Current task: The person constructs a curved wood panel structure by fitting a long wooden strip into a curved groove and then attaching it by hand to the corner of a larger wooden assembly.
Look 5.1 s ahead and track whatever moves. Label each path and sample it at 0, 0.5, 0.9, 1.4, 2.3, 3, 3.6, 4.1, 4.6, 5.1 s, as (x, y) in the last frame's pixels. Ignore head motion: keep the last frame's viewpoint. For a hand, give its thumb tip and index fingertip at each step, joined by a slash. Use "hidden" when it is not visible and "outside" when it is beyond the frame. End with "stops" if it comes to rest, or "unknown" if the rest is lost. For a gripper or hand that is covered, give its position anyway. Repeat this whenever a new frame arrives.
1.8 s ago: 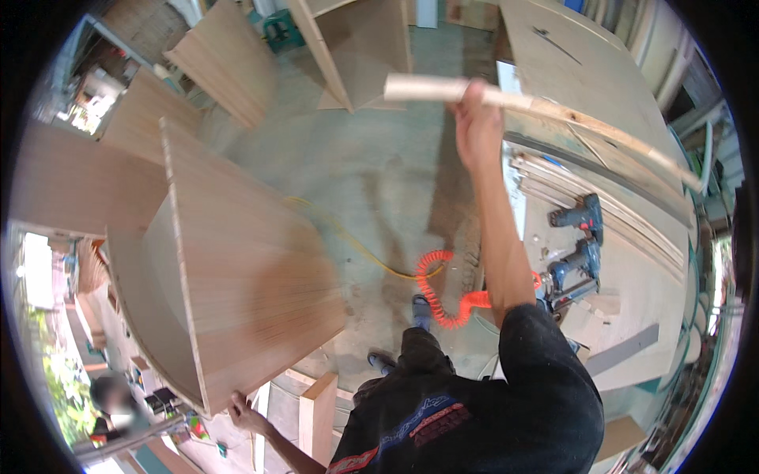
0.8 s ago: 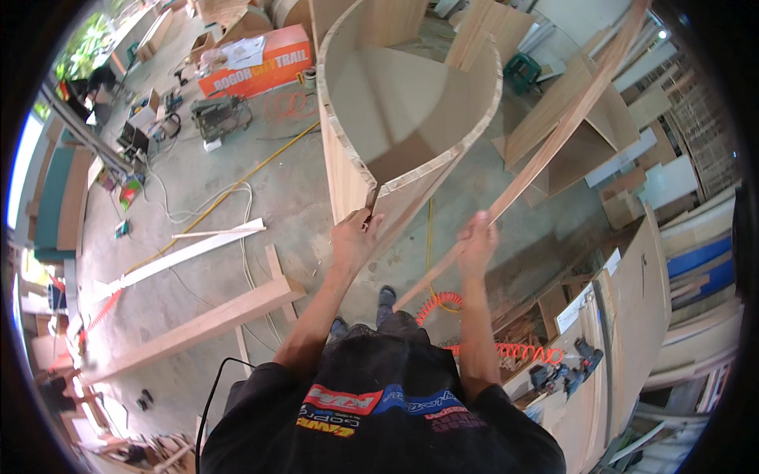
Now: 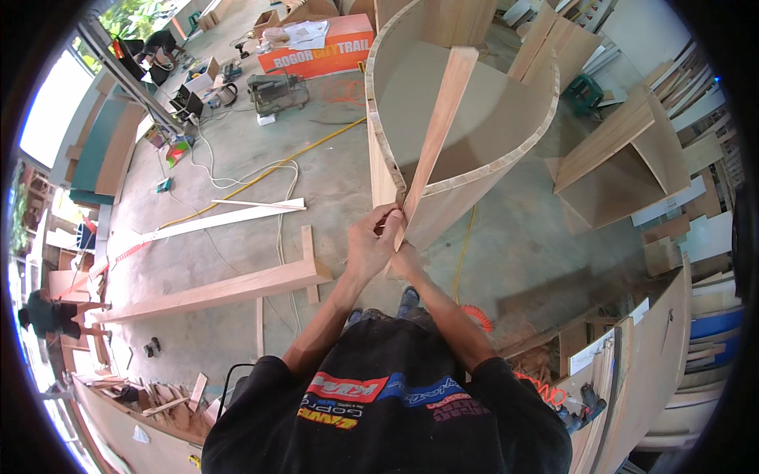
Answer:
long wooden strip: (432, 145) (435, 153) (389, 158) (398, 190) (403, 214) (402, 216) (404, 218) (405, 218) (397, 207) (399, 199)
left hand: (399, 215)/(397, 206) (414, 218)/(403, 195) (399, 220)/(396, 204) (386, 234)/(382, 219) (393, 243)/(390, 230) (396, 243)/(388, 240) (397, 243)/(389, 240) (394, 245)/(388, 242) (398, 219)/(389, 195) (405, 210)/(406, 177)
right hand: (385, 242)/(394, 242) (380, 263)/(387, 248) (414, 203)/(419, 183) (424, 209)/(419, 196) (435, 217)/(428, 201) (427, 213)/(423, 196) (420, 205)/(419, 189) (421, 205)/(420, 189) (416, 205)/(415, 191) (414, 208)/(416, 188)

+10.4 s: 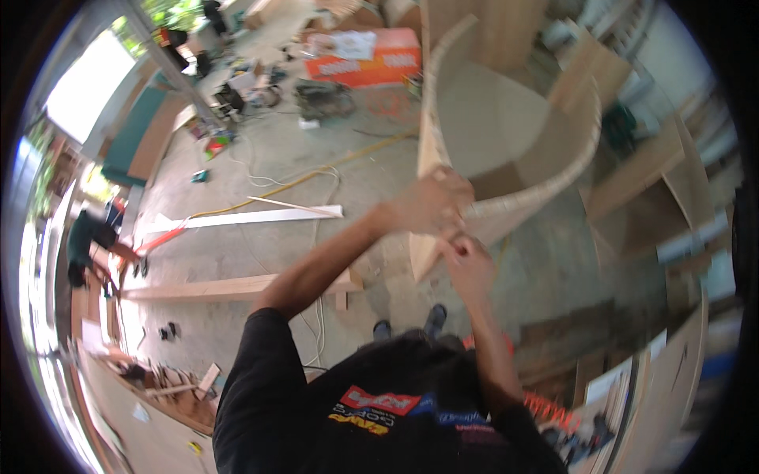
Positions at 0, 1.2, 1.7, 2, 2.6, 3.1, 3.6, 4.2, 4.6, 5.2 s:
long wooden strip: (448, 231) (456, 224) (456, 224) (456, 226) (449, 237) (444, 293) (454, 296) (451, 279) (450, 280) (443, 285)
left hand: (460, 227)/(466, 205) (473, 230)/(467, 194) (462, 239)/(446, 242) (459, 240)/(444, 242) (466, 237)/(451, 202) (462, 238)/(440, 194) (433, 211)/(445, 198) (470, 241)/(449, 191) (480, 249)/(464, 225) (478, 249)/(463, 230)
right hand: (444, 246)/(457, 250) (449, 240)/(452, 248) (447, 253)/(452, 249) (441, 258)/(444, 256) (431, 263)/(435, 264) (438, 296)/(442, 284) (470, 315)/(475, 303) (439, 277)/(443, 263) (443, 297)/(448, 282) (438, 290)/(441, 274)

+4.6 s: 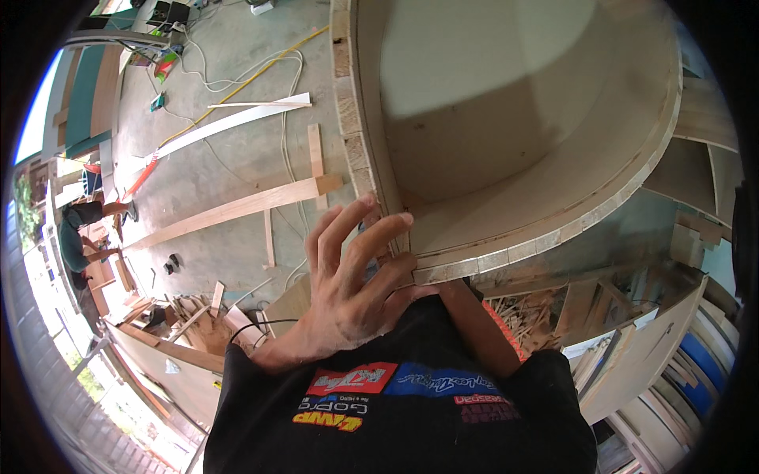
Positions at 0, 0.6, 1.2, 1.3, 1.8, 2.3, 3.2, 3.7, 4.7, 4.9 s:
long wooden strip: (403, 273) (393, 280) (387, 236) (392, 247) (418, 265) (390, 251) (387, 249) (382, 250) (392, 249) (394, 249)
left hand: (430, 293)/(408, 258) (428, 289)/(406, 264) (412, 287)/(376, 238) (400, 268)/(383, 241) (392, 293)/(375, 260) (399, 279)/(400, 257) (399, 285)/(403, 251) (400, 285)/(402, 254) (406, 285)/(405, 253) (400, 294)/(405, 250)
right hand: (408, 256)/(416, 235) (402, 245)/(408, 222) (389, 222)/(400, 204) (389, 225)/(397, 210) (393, 224)/(407, 211) (391, 220)/(400, 219) (393, 219)/(400, 215) (391, 218)/(403, 212) (399, 236)/(409, 230) (401, 235)/(411, 227)

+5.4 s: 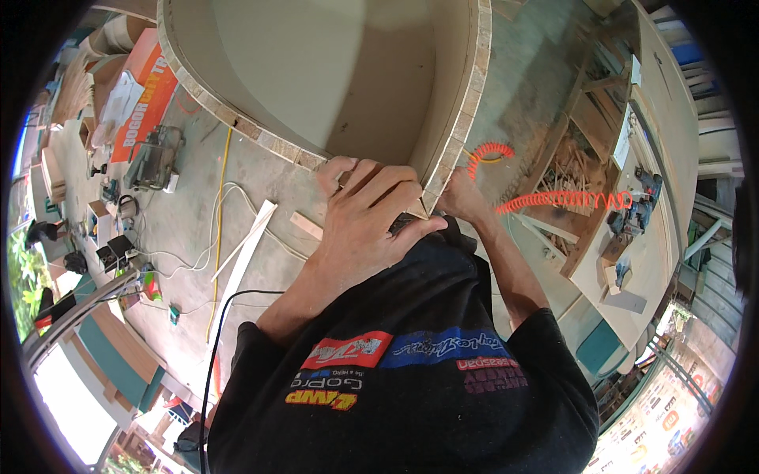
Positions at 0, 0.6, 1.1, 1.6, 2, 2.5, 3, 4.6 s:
long wooden strip: (417, 210) (414, 208) (413, 204) (413, 200) stops
left hand: (439, 228)/(416, 198) (437, 219)/(415, 199) (436, 218)/(414, 193) (436, 214)/(412, 194) (436, 223)/(412, 189) (426, 204)/(411, 192) (430, 215)/(411, 192) (427, 216)/(412, 191)
right hand: (415, 196)/(411, 182) (414, 200)/(417, 189) (414, 196)/(416, 188) (407, 207)/(416, 201) stops

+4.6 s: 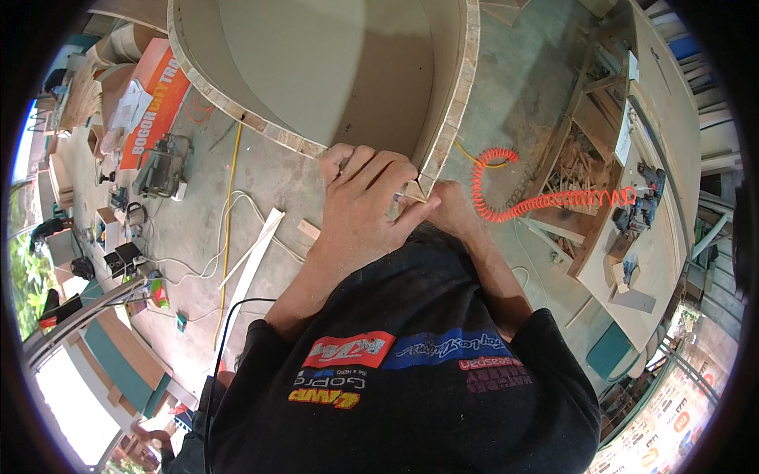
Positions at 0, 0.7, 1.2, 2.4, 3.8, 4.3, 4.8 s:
long wooden strip: (414, 192) (416, 195) (429, 193) (419, 197) (401, 180) stops
left hand: (427, 205)/(411, 179) (429, 218)/(413, 187) (427, 222)/(415, 188) (397, 221)/(409, 180) (399, 194)/(367, 149) (400, 191)/(358, 154) (399, 190)/(346, 168)
right hand: (408, 202)/(418, 197) (409, 203)/(418, 184) (420, 200)/(427, 177) (409, 206)/(418, 188) (389, 194)/(410, 194) (394, 195)/(414, 197) (395, 194)/(408, 193)

